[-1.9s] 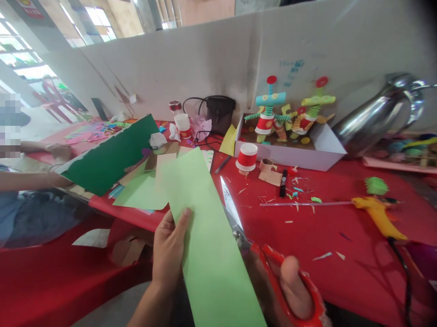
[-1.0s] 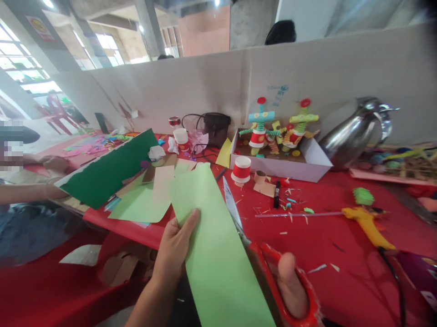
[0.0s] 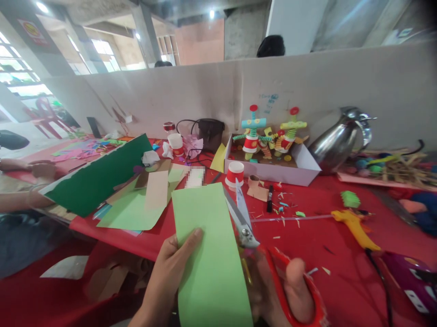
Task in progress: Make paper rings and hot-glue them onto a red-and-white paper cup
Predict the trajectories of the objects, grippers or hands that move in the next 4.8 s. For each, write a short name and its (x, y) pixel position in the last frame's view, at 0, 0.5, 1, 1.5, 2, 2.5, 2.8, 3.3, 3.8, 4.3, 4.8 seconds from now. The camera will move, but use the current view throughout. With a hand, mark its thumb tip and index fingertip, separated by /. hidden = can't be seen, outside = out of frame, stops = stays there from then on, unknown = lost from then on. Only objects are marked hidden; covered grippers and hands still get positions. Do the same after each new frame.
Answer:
scissors with red and yellow handles: (251, 242) (287, 245) (310, 249) stops
light green paper strip: (213, 260) (203, 263) (222, 256) (248, 267) (252, 276) (237, 262) (229, 256) (234, 256) (240, 255) (236, 262) (238, 254)
light green paper sheet: (208, 258) (199, 261) (219, 258) (244, 262) (176, 231) (156, 204) (147, 190) stops
left hand: (203, 232)/(207, 234) (185, 233)/(185, 231) (204, 243)/(206, 240) (232, 253)/(238, 249) (154, 215)/(148, 205) unknown
right hand: (296, 257)/(240, 267) (287, 265)/(280, 239) (325, 258)/(307, 239) (264, 271)/(267, 281) (263, 266)/(261, 261) (254, 255)/(250, 247) (243, 258)/(239, 241) unknown

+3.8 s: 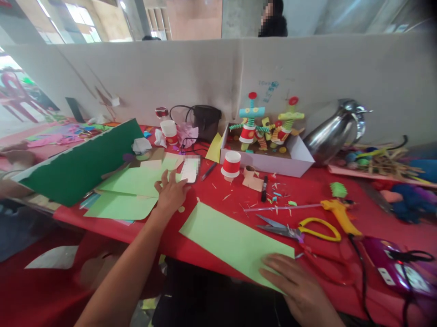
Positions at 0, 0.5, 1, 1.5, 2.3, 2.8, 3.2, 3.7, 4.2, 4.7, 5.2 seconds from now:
light green paper strip: (234, 243) (231, 250) (233, 242) (235, 229) (232, 231) (230, 219) (232, 218) (239, 228) (236, 226) (236, 228) (240, 234)
right hand: (288, 280)/(261, 273) (284, 283)/(260, 277) (275, 276)/(267, 271) (276, 248)/(274, 234) (271, 251)/(266, 242) (271, 245)/(265, 235) (274, 245)/(267, 233) (288, 251)/(284, 241) (286, 246)/(281, 241) (270, 264)/(267, 247) (263, 276)/(262, 251)

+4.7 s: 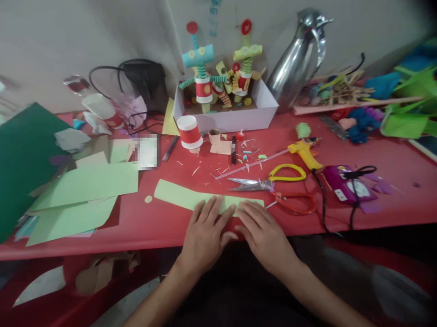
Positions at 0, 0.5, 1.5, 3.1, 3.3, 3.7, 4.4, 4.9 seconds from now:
scissors with red and yellow handles: (269, 186) (269, 186) (269, 186) (269, 186) (269, 186) (267, 187) (231, 234) (225, 236)
light green paper strip: (207, 202) (212, 206) (209, 212) (182, 175) (153, 185) (108, 173) (114, 175) (127, 175)
left hand: (237, 234)/(236, 206) (195, 222)/(186, 198) (196, 213)/(191, 203) (212, 189)/(210, 187) (172, 180)/(169, 178) (138, 177)/(123, 168) (137, 176)/(126, 167) (144, 181)/(130, 163)
right hand: (243, 223)/(239, 210) (239, 235)/(235, 214) (252, 239)/(243, 221) (218, 218)/(220, 223) (241, 212)/(241, 219) (286, 196)/(274, 180) (252, 246)/(223, 263) (250, 236)/(216, 263)

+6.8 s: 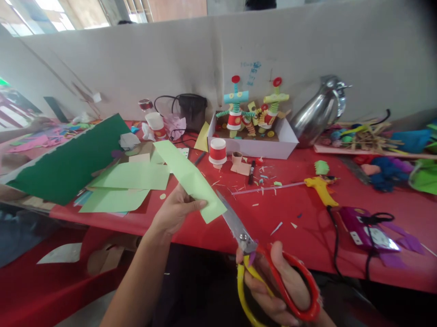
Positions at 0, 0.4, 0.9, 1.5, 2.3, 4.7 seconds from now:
light green paper strip: (189, 177) (206, 176) (214, 185) (217, 188) (215, 194) (166, 217)
left hand: (208, 202)/(203, 184) (215, 194)/(212, 174) (222, 197)/(216, 177) (227, 207)/(214, 181) (217, 200)/(213, 187) (190, 185)/(187, 181)
right hand: (276, 239)/(244, 261) (277, 250)/(245, 257) (283, 243)/(244, 257) (287, 244)/(244, 257) (279, 255)/(244, 266) unknown

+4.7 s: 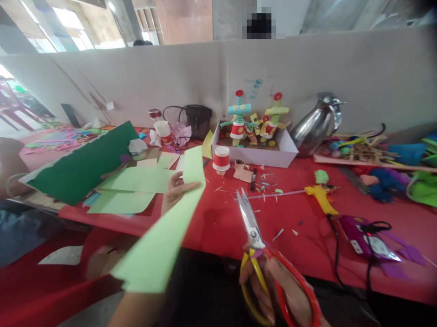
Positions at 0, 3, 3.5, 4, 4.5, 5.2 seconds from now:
scissors with red and yellow handles: hidden (265, 266) (261, 267) (261, 267) (264, 268) (262, 255)
light green paper strip: (174, 218) (204, 184) (205, 184) (205, 184) (206, 184) (225, 205)
left hand: (197, 189)/(194, 185) (216, 195)/(208, 182) (219, 195)/(209, 183) (219, 195)/(210, 183) (221, 195)/(210, 183) (238, 227)/(232, 204)

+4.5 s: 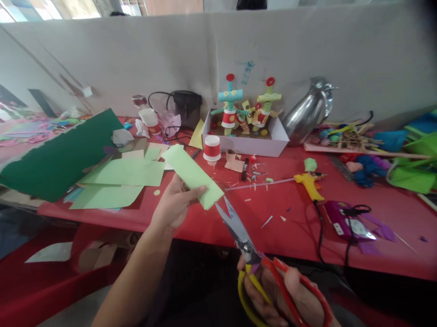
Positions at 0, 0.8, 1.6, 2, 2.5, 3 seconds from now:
scissors with red and yellow handles: (251, 255) (249, 243) (243, 245) (245, 244) (244, 241) (243, 237)
light green paper strip: (193, 175) (213, 196) (206, 199) (214, 209) (218, 215) (216, 219)
left hand: (208, 186)/(198, 174) (226, 217)/(220, 195) (212, 199)/(211, 192) (218, 210)/(217, 198) (211, 195)/(213, 195) (210, 198)/(212, 190)
right hand: (294, 261)/(245, 273) (291, 248)/(243, 260) (281, 252)/(236, 263) (284, 252)/(246, 283) (273, 246)/(235, 272) (283, 254)/(243, 278)

